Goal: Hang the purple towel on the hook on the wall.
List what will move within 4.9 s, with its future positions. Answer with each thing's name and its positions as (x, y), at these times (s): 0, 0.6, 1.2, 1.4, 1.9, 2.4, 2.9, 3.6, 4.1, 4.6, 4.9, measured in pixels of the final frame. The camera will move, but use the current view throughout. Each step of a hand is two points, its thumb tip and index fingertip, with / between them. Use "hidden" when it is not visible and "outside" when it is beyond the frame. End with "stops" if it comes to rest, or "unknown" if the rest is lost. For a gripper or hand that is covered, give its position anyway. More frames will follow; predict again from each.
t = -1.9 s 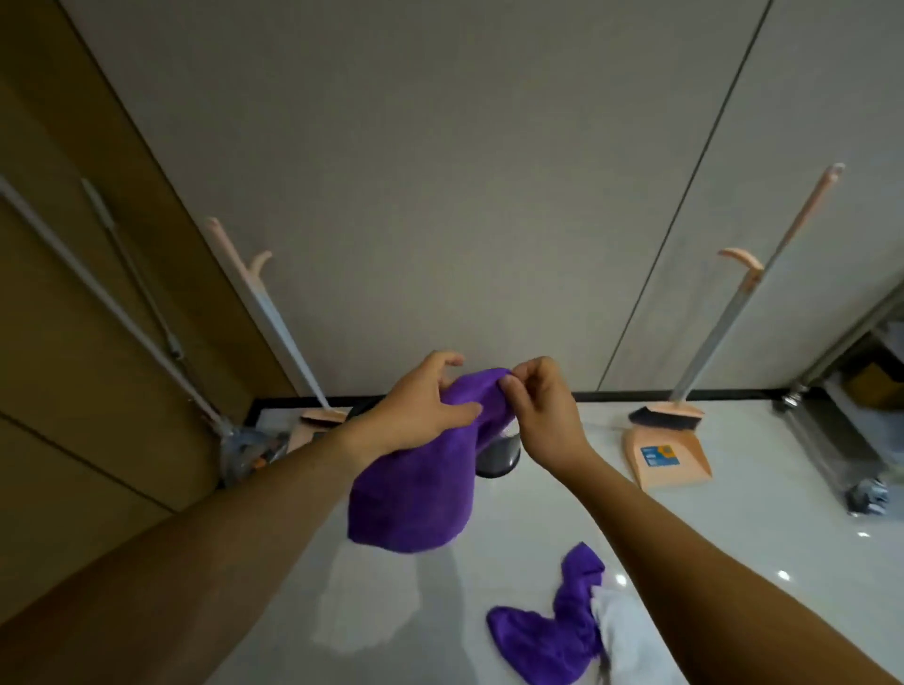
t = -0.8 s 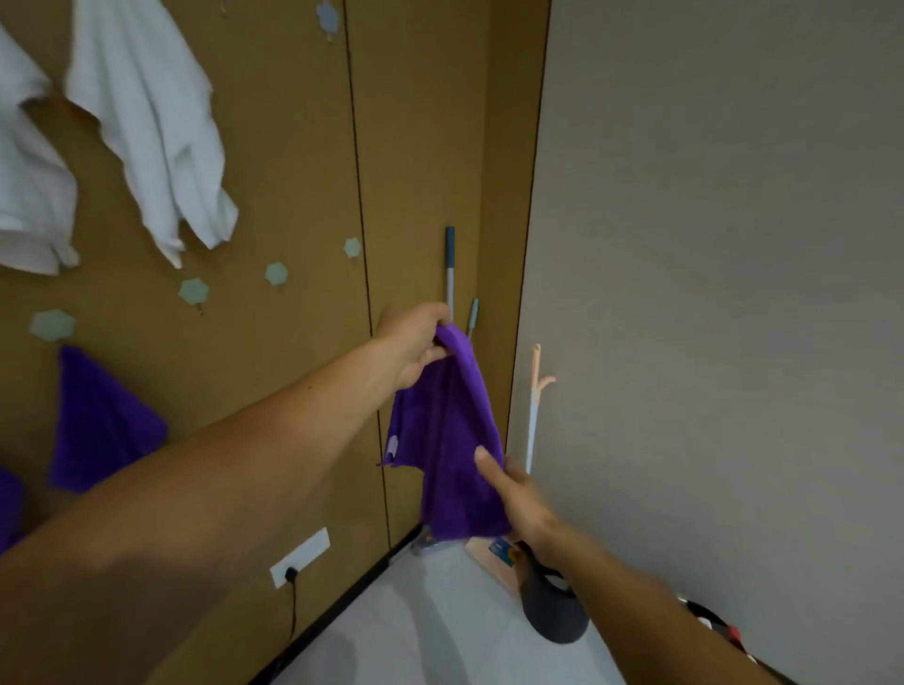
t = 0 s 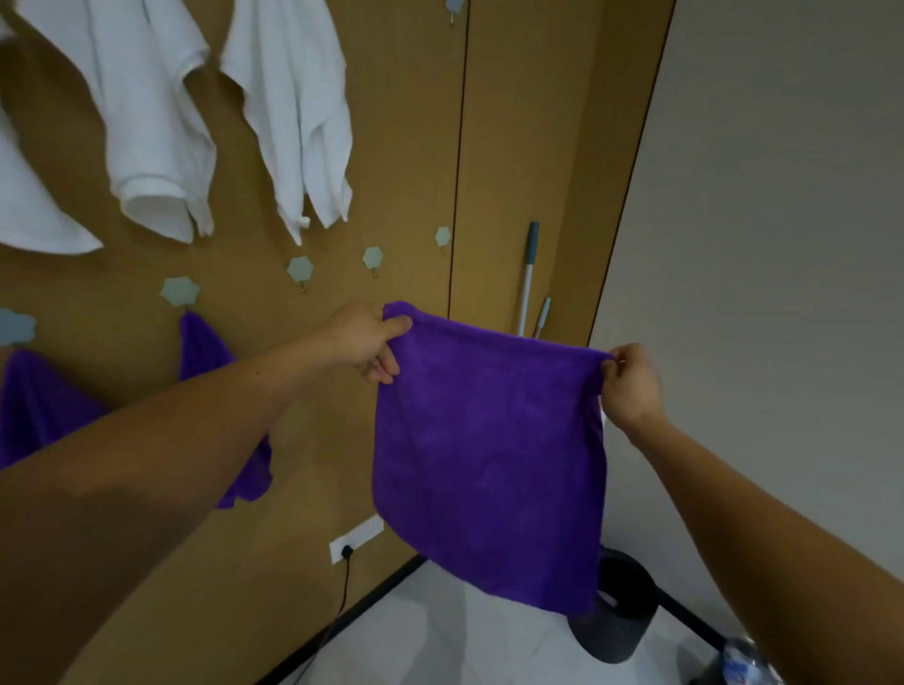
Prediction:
purple towel: (490, 459) (468, 428) (423, 476) (414, 468) (417, 452) (427, 472) (456, 458) (497, 465) (423, 405) (341, 358) (325, 318)
left hand: (410, 320)/(398, 343) (356, 344)/(342, 358) (306, 358)/(308, 355) (299, 355)/(304, 353) (301, 350)/(307, 347) (306, 340)/(315, 343) (301, 374)/(308, 359) (355, 391)/(349, 407) (298, 337)/(327, 326) (309, 301)/(312, 315) (283, 271)/(277, 281)
right hand: (613, 362)/(610, 363) (553, 363)/(566, 380) (519, 391)/(526, 401) (527, 406)/(527, 410) (543, 384)/(547, 392) (543, 371)/(545, 368) (547, 373)/(557, 357) (519, 370)/(537, 370) (413, 345)/(414, 344) (345, 298)/(345, 305) (322, 267)/(320, 272)

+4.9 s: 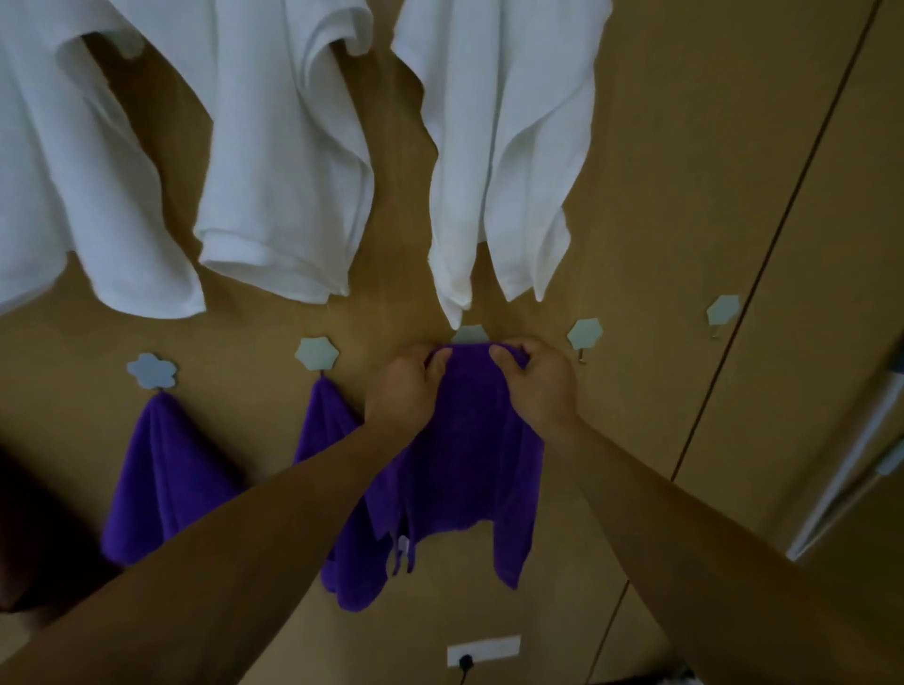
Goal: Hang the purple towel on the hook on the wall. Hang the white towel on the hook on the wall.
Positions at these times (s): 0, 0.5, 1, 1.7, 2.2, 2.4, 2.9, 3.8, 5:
purple towel: (469, 449) (485, 463) (474, 470) (484, 473) (465, 481) (443, 490) (451, 575) stops
left hand: (441, 344)/(436, 350) (447, 409)/(442, 427) (452, 392)/(436, 368) (438, 502)/(439, 463) (459, 520)/(420, 477) (456, 588)/(431, 542) outside unknown
right hand: (498, 344)/(498, 346) (482, 374)/(498, 405) (485, 396)/(496, 375) (487, 476)/(490, 445) (496, 503)/(529, 451) (511, 582)/(563, 533) outside unknown

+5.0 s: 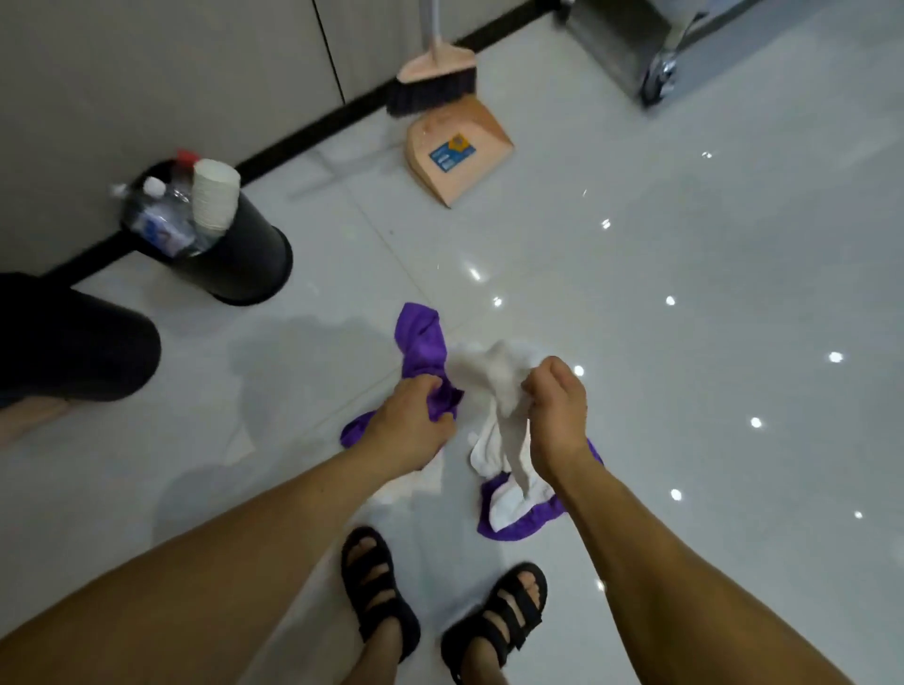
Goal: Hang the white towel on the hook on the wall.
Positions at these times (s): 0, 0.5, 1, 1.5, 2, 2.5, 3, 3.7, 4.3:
white towel: (501, 403) (398, 344) outside outside hidden hidden hidden hidden hidden

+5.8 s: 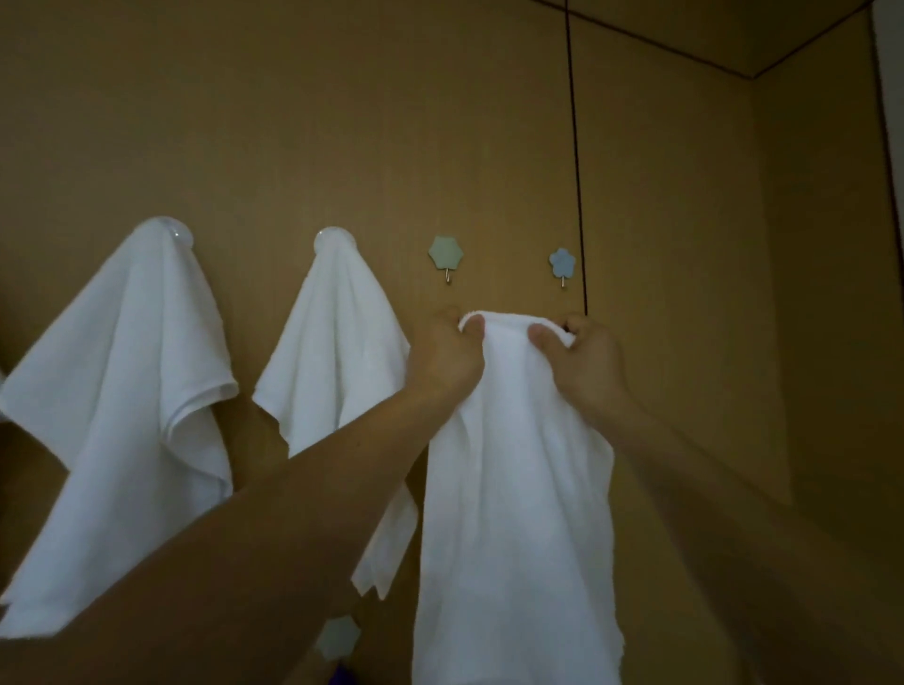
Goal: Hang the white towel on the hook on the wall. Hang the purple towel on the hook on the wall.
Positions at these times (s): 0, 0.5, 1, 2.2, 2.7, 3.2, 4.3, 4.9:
white towel: (518, 508) (461, 409) (458, 423) (461, 446) (451, 451) (472, 429) hidden hidden
left hand: (472, 308)/(468, 320) (416, 242)/(401, 248) (438, 301)/(420, 313) (471, 343)/(447, 336) (444, 355)/(423, 356) (471, 451)/(437, 394) unknown
right hand: (536, 323)/(541, 340) (467, 246)/(472, 257) (466, 289)/(484, 284) (476, 361)/(470, 336) (455, 374)/(461, 368) (505, 432)/(503, 422) unknown

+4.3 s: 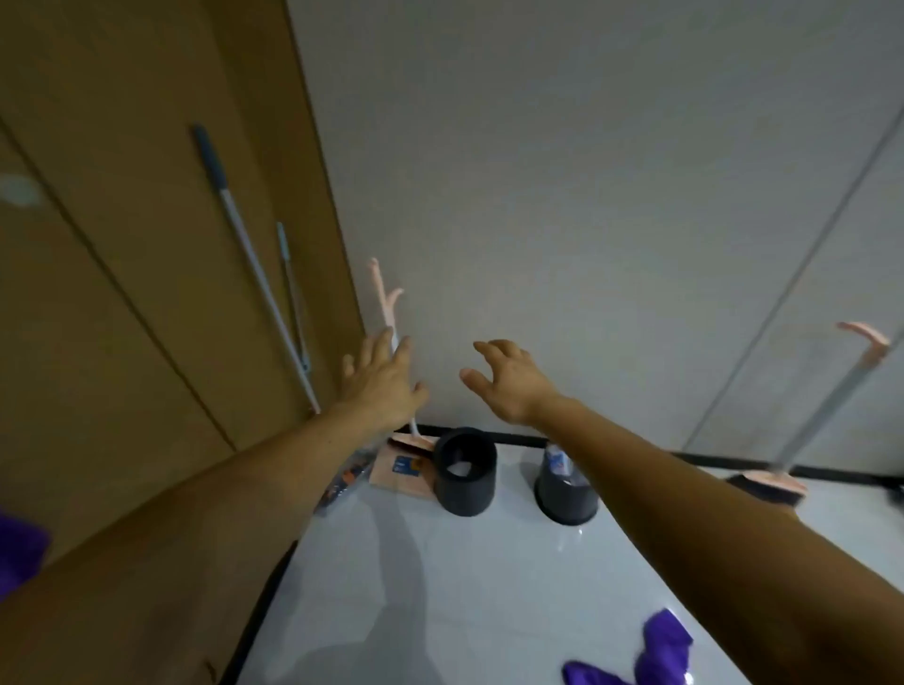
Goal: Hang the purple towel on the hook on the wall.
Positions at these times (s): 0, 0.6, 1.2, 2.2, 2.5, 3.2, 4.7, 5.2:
purple towel: (653, 661) (653, 661) (653, 661) (681, 617) (688, 497) (609, 329) (287, 493) (256, 498)
left hand: (424, 378)/(405, 332) (668, 575)/(658, 524) (677, 645)/(664, 625) (653, 614)/(654, 577) (662, 508)/(664, 503) (605, 267)/(589, 283) (164, 494)/(156, 514) outside
right hand: (464, 368)/(480, 341) (753, 606)/(781, 590) outside (708, 597)/(695, 595) (728, 445)/(699, 453) (632, 253)/(610, 267) (363, 312)/(362, 307) (330, 304)/(325, 308)

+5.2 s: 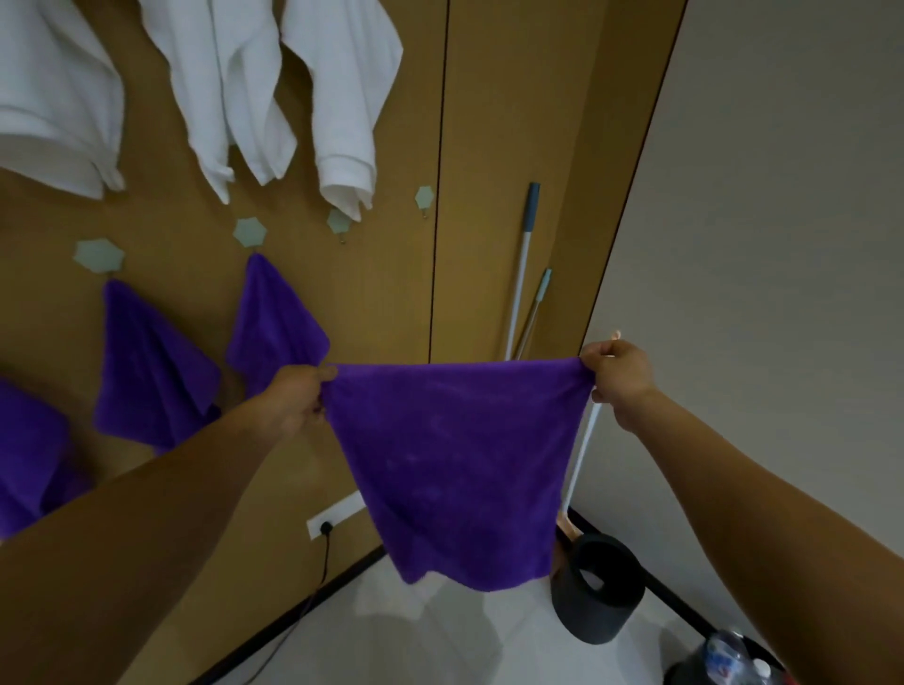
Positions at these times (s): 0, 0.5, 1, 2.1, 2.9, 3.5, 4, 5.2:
purple towel: (459, 466) (435, 412) (445, 442) (476, 416) (465, 419) (381, 330) (359, 297) (359, 323)
left hand: (334, 376)/(339, 377) (318, 327)/(317, 320) (315, 364)/(312, 338) (368, 343)/(360, 366) (449, 346)/(436, 343) (350, 254)/(349, 268) (322, 233)/(316, 244) (348, 296)/(335, 251)
right hand: (589, 352)/(583, 354) (554, 342)/(556, 331) (549, 352)/(550, 345) (565, 325)/(570, 348) (468, 312)/(470, 324) (389, 252)/(394, 264) (356, 230)/(359, 239) (363, 297)/(356, 286)

